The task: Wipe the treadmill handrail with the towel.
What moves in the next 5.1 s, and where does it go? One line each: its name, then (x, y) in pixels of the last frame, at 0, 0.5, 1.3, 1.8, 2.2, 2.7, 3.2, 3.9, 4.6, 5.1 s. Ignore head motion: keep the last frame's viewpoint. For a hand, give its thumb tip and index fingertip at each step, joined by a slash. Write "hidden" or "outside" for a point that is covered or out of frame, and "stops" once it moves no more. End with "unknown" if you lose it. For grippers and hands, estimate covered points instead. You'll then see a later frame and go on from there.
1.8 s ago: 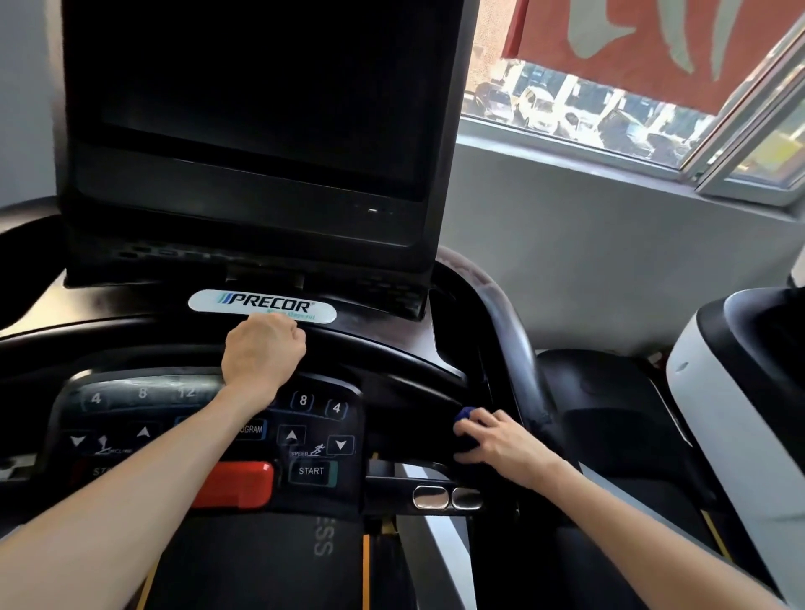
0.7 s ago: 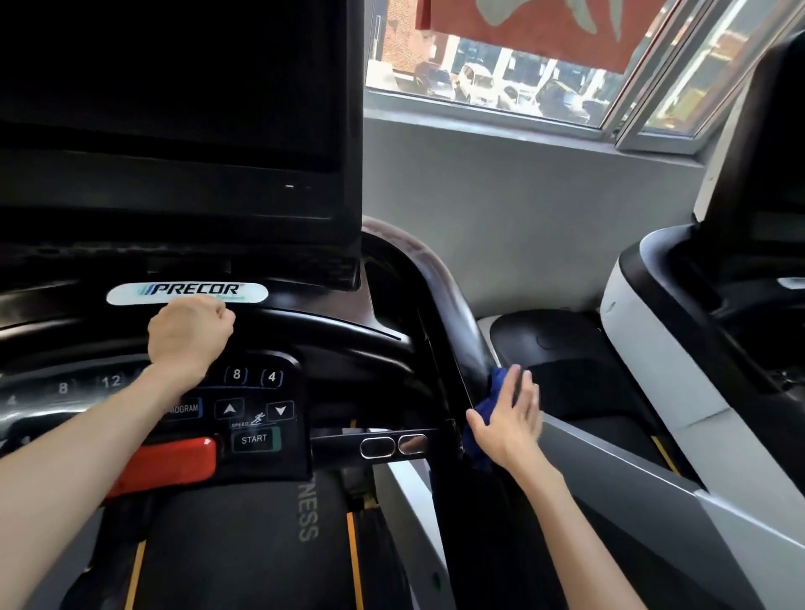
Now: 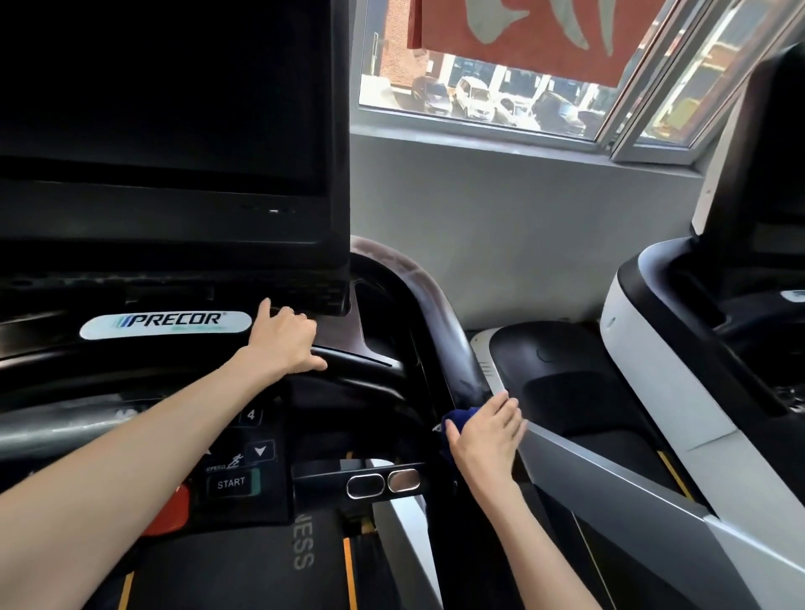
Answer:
blue towel: (460, 421) (419, 313) (403, 284) (440, 365) (454, 396) (450, 376) (409, 479) (424, 466) (347, 485) (413, 480)
left hand: (327, 361)/(305, 334) (315, 366)/(303, 337) (309, 367)/(302, 342) (313, 367)/(308, 344) (313, 366)/(312, 328) (301, 357)/(311, 348) (326, 397)/(346, 376) (316, 474)/(340, 456) (242, 543)/(237, 475) (208, 570)/(191, 497)
right hand: (448, 418)/(510, 392) (410, 316)/(451, 294) (392, 289)/(430, 263) (425, 369)/(482, 348) (432, 412)/(498, 373) (432, 392)/(478, 349) (430, 508)/(434, 461) (436, 504)/(436, 476) (346, 502)/(357, 439) (412, 511)/(429, 451)

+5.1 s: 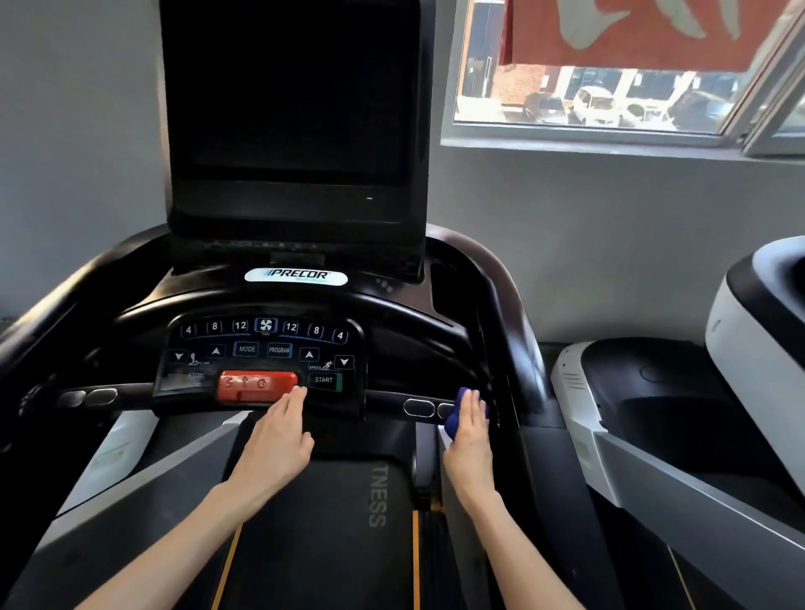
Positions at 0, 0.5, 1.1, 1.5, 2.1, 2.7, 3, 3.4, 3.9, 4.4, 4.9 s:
blue towel: (459, 413) (353, 380) (218, 312) (150, 384) (90, 385) (245, 415) (291, 424) (250, 380) (205, 300) (159, 282) (179, 272)
left hand: (304, 425)/(299, 377) (232, 402)/(237, 360) (99, 371)/(106, 342) (46, 393)/(60, 362) outside/(2, 397) (100, 395)/(127, 358) (133, 369)/(162, 336) (123, 370)/(163, 342) (98, 343)/(126, 313) (72, 319)/(95, 295) (130, 301)/(149, 283)
right hand: (456, 436)/(475, 392) (340, 374)/(361, 360) (209, 314)/(224, 289) (127, 403)/(128, 379) (88, 438)/(75, 390) (269, 449)/(235, 413) (307, 456)/(281, 398) (278, 428)/(236, 390) (230, 337)/(205, 282) (149, 294)/(162, 284) (184, 278)/(188, 261)

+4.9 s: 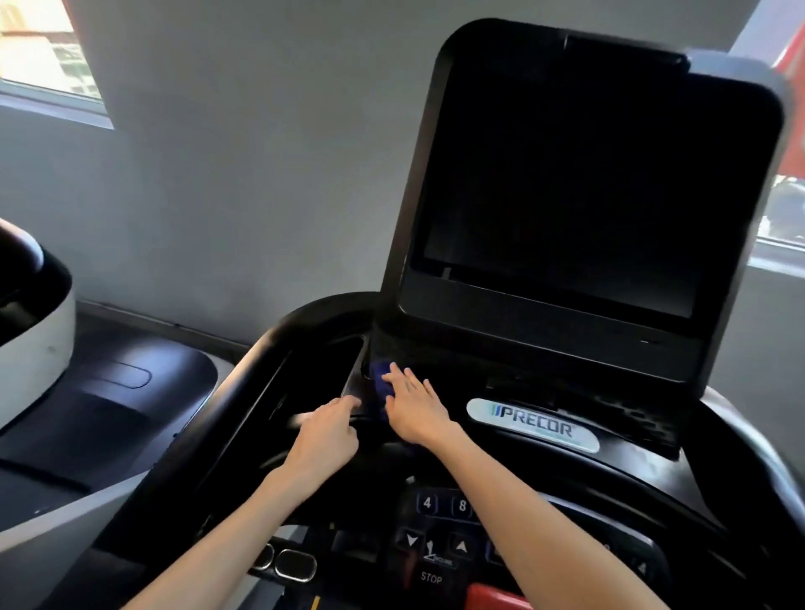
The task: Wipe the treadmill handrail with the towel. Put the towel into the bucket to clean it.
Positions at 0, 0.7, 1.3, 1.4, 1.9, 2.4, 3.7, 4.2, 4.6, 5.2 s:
blue towel: (382, 380) (681, 475) (685, 476) (687, 469) (463, 407) (483, 600) hidden hidden hidden outside
left hand: (343, 426)/(358, 397) (467, 416)/(485, 396) (494, 414)/(512, 396) (486, 413)/(504, 394) (440, 416)/(440, 407) (506, 545)/(524, 554) unknown
right hand: (391, 393)/(390, 365) (686, 481)/(700, 469) (685, 494)/(697, 466) (675, 481)/(696, 460) (472, 428)/(475, 387) (509, 528)/(518, 484) outside unknown

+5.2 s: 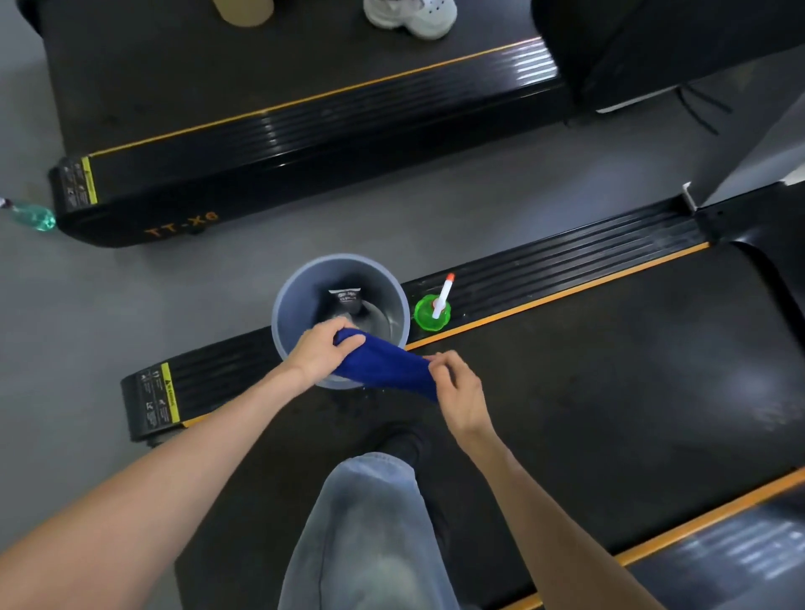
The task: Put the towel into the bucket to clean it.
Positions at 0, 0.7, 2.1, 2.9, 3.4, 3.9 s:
blue towel: (386, 365) (387, 357) (404, 334) (395, 361) (381, 346) (395, 351)
left hand: (361, 334)/(360, 338) (359, 306)/(360, 310) (388, 315)/(402, 303) (396, 335)/(409, 316) (342, 324)/(369, 296) (345, 315)/(347, 315)
right hand: (435, 362)/(425, 371) (426, 343)/(426, 353) (457, 330)/(458, 315) (457, 343)/(404, 352) (419, 370)/(423, 366) (441, 361)/(444, 353)

